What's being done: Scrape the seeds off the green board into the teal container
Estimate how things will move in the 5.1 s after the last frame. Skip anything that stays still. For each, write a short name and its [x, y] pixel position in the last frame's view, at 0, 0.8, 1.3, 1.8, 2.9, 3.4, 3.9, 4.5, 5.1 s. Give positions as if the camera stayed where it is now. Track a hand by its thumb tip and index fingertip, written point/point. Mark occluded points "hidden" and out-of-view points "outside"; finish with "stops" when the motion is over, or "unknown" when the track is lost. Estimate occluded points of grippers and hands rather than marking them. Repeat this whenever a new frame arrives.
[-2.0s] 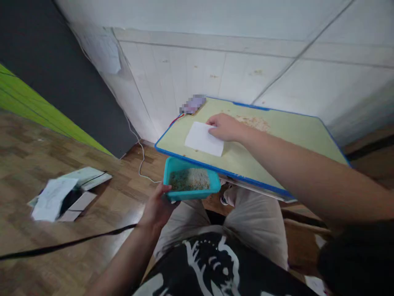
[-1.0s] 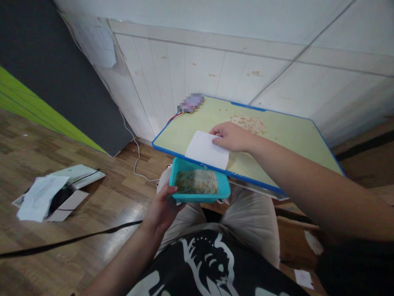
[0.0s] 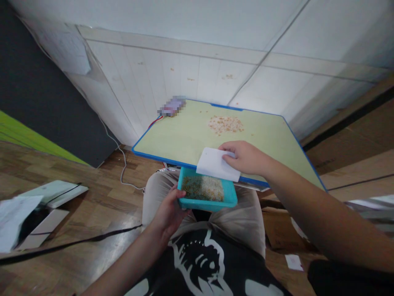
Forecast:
white scraper card: [219, 164] [235, 169] [233, 163] [238, 148] [219, 116] [219, 117] [218, 122] [218, 127] [217, 135]
left hand: [186, 192]/[188, 183] [188, 198]/[191, 191] [192, 190]/[196, 186] [189, 189]/[192, 184] [183, 192]/[183, 182] stops
right hand: [225, 158]/[217, 157] [246, 167]/[243, 164] [245, 167]/[241, 159] [244, 149]/[245, 138] [223, 114]/[220, 108] [226, 116]/[219, 110] [224, 121]/[216, 114] [225, 124]/[216, 122] [225, 130]/[216, 131]

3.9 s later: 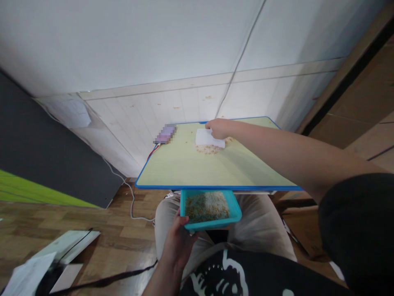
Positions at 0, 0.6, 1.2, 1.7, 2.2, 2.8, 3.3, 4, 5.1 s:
white scraper card: [210, 138] [210, 143] [211, 151] [220, 142] [245, 149] [226, 160] [224, 168] [220, 175] [202, 143]
right hand: [215, 136]/[206, 131] [216, 139]/[207, 139] [217, 145]/[209, 147] [228, 138]/[222, 136] [248, 148]/[245, 147] [228, 159]/[225, 157] [227, 168]/[223, 165] [228, 171]/[223, 169] [211, 139]/[206, 140]

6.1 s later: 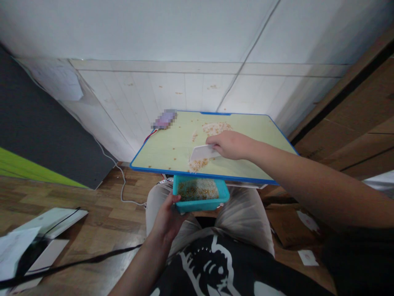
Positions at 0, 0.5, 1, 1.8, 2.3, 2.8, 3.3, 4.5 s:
white scraper card: [205, 153] [206, 161] [206, 158] [227, 164] [235, 150] [228, 149] [223, 150] [204, 147]
right hand: [215, 147]/[212, 151] [216, 158]/[213, 159] [217, 155]/[214, 157] [237, 160]/[229, 158] [244, 151]/[238, 147] [238, 148]/[232, 144] [230, 148]/[224, 144] [209, 144]/[205, 145]

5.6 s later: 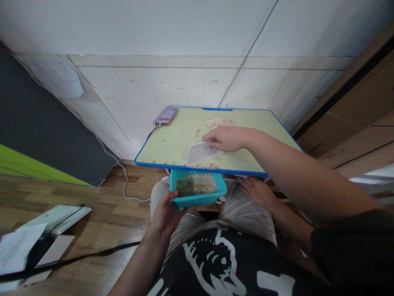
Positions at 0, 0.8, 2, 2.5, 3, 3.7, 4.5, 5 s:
teal plastic container: [197, 186] [198, 186] [200, 187] [184, 188] [167, 187] [168, 185] stops
white scraper card: [204, 153] [219, 147] [211, 141] [204, 133] [209, 127] [197, 140] [155, 132] [166, 150]
left hand: [179, 192]/[181, 184] [180, 193]/[182, 184] [181, 193]/[181, 184] [165, 198]/[165, 191] [149, 199]/[148, 193] [149, 196]/[150, 190] stops
right hand: [211, 147]/[212, 151] [223, 145]/[220, 146] [218, 139]/[211, 141] [210, 132]/[205, 132] [214, 127]/[209, 126] [200, 141]/[196, 140] [160, 130]/[154, 134] [173, 141]/[168, 148]

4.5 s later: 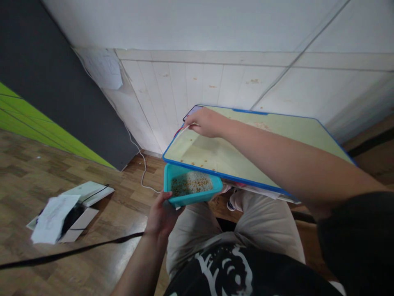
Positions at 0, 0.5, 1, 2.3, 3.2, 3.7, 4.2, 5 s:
teal plastic container: [191, 184] [192, 185] [202, 187] [215, 190] [218, 192] stops
white scraper card: [184, 129] [191, 149] [216, 152] [222, 156] [220, 112] [214, 118] [221, 131] [226, 151]
left hand: [173, 192]/[174, 186] [174, 193]/[174, 188] [183, 193]/[184, 185] [196, 194]/[196, 187] [198, 193]/[198, 185] [198, 194]/[198, 185] [200, 194]/[200, 182] [201, 193]/[201, 184]
right hand: [190, 128]/[183, 131] [200, 141]/[194, 147] [226, 144]/[216, 149] [232, 145]/[221, 151] [230, 114]/[225, 110] [225, 118]/[217, 117] [232, 130]/[225, 130] [239, 144]/[234, 149]

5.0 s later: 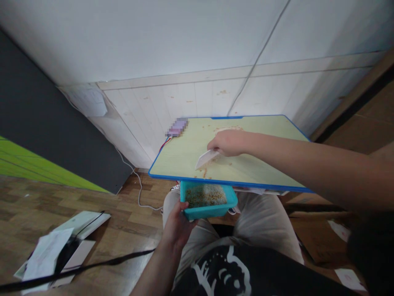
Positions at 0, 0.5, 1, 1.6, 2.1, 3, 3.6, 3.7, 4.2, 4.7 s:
teal plastic container: [207, 197] [212, 199] [223, 200] [229, 202] [228, 202] [228, 202] [223, 201] stops
white scraper card: [207, 158] [210, 164] [214, 166] [245, 144] [235, 162] [241, 160] [247, 121] [241, 124] [234, 129] [232, 133]
left hand: [189, 202]/[190, 193] [193, 203]/[194, 194] [204, 205]/[204, 195] [209, 205]/[211, 196] [207, 206]/[208, 196] [208, 206]/[207, 196] [203, 205]/[201, 195] stops
right hand: [217, 150]/[215, 155] [221, 154]/[218, 161] [228, 158]/[224, 164] [253, 139]/[245, 139] [240, 160]/[237, 162] [249, 157]/[243, 159] [257, 115]/[252, 116] [249, 120]/[244, 120] [240, 126]/[233, 125] [240, 130]/[232, 130]

